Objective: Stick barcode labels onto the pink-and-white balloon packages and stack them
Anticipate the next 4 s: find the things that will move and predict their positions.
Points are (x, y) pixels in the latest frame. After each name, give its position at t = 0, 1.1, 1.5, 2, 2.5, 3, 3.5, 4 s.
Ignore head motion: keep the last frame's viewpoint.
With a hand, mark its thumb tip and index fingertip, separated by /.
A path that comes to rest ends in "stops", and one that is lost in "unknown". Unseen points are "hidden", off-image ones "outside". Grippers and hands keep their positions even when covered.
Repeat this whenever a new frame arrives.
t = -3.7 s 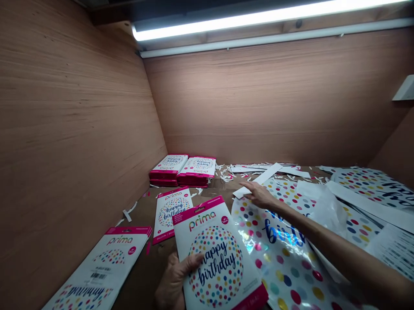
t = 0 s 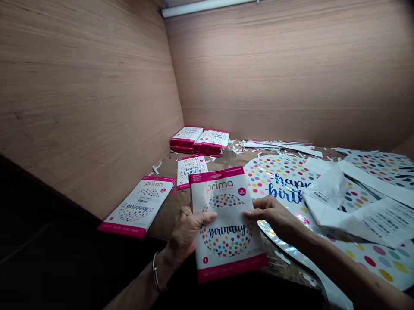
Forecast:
bundle of pink-and-white balloon packages: (226, 224) (244, 216) (227, 228) (225, 231) stops
white paper strip: (226, 216) (245, 204) (225, 218) (220, 223) (218, 227) (217, 229) (218, 229) (221, 230)
right hand: (244, 215)/(242, 222) (258, 212)/(257, 209) (236, 223)/(244, 235) (233, 232)/(221, 230) (230, 236)/(227, 239) (230, 238)/(229, 240) stops

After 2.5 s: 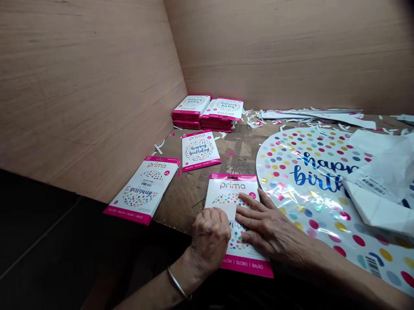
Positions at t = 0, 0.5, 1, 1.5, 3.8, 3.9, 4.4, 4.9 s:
white paper strip: (228, 213) (227, 215) (228, 215) (231, 216) (237, 211) stops
barcode label: hidden hidden hidden hidden (357, 240) (280, 227) (235, 214) (236, 217)
left hand: (215, 219)/(219, 216) (230, 247)/(220, 217) (231, 261)/(219, 217) (228, 262)/(227, 219) (231, 261)/(231, 220) (232, 264)/(230, 221) (233, 267)/(229, 230) (233, 269)/(231, 227)
right hand: (244, 233)/(239, 234) (243, 235)/(241, 235) (244, 235)/(242, 235) (243, 235)/(242, 235) (395, 258)/(384, 258) (304, 231)/(305, 237) (241, 213)/(247, 217) (243, 213)/(246, 218)

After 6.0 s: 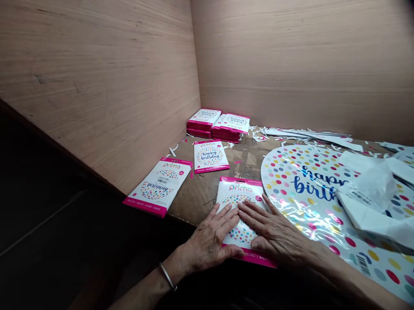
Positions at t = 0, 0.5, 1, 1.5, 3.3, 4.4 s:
bundle of pink-and-white balloon packages: (245, 219) (243, 243) (165, 196) (160, 191) (149, 186) (149, 186)
bundle of pink-and-white balloon packages: (204, 117) (204, 117) (204, 117) (204, 117) (201, 107) (281, 200)
white paper strip: hidden (242, 242) (157, 193) hidden (151, 182) (151, 182)
barcode label: hidden (243, 246) (158, 195) hidden (152, 182) (152, 182)
left hand: (243, 258)/(243, 218) (233, 276)/(238, 257) (135, 224)/(151, 203) (148, 171)/(157, 164) (192, 102)/(191, 104) (278, 213)/(268, 190)
right hand: (249, 248)/(236, 212) (261, 290)/(245, 258) (177, 217)/(161, 209) (159, 208)/(149, 198) (203, 194)/(200, 194) (295, 214)/(290, 202)

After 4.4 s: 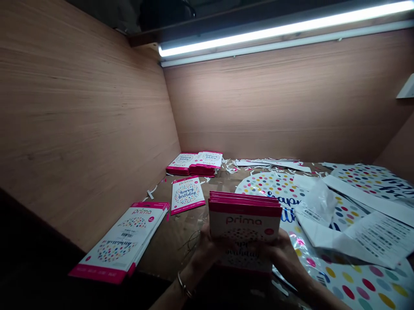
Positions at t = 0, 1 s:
bundle of pink-and-white balloon packages: (244, 232) (250, 240)
left hand: (239, 247)/(232, 225) (236, 261)/(233, 243)
right hand: (252, 245)/(249, 234) (251, 257)/(250, 247)

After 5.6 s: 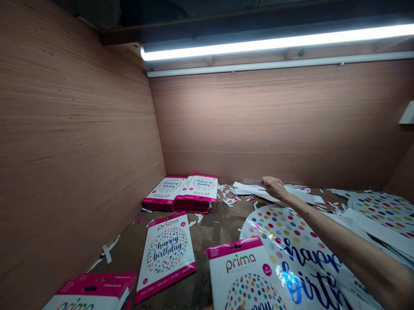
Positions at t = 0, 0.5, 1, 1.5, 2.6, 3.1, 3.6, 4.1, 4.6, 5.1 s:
white paper strip: (272, 187) (264, 182) (275, 179) outside outside outside outside outside outside outside
right hand: (260, 184)/(263, 184) (255, 181)/(256, 178) (270, 176)/(269, 178) (287, 291)/(299, 298) outside unknown

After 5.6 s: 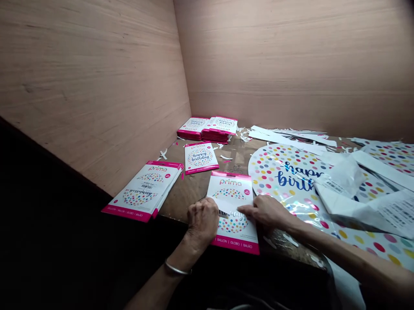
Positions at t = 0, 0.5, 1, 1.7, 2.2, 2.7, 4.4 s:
left hand: (216, 209)/(217, 210) (211, 207)/(211, 206) (214, 207)/(214, 208) (229, 225)/(222, 202) (230, 242)/(225, 204) (231, 244)/(225, 202) (229, 252)/(232, 204)
right hand: (240, 207)/(253, 215) (240, 217)/(231, 208) (240, 217)/(230, 208) (240, 217)/(233, 210) (239, 217)/(238, 218) (241, 219)/(238, 219) (249, 225)/(243, 213)

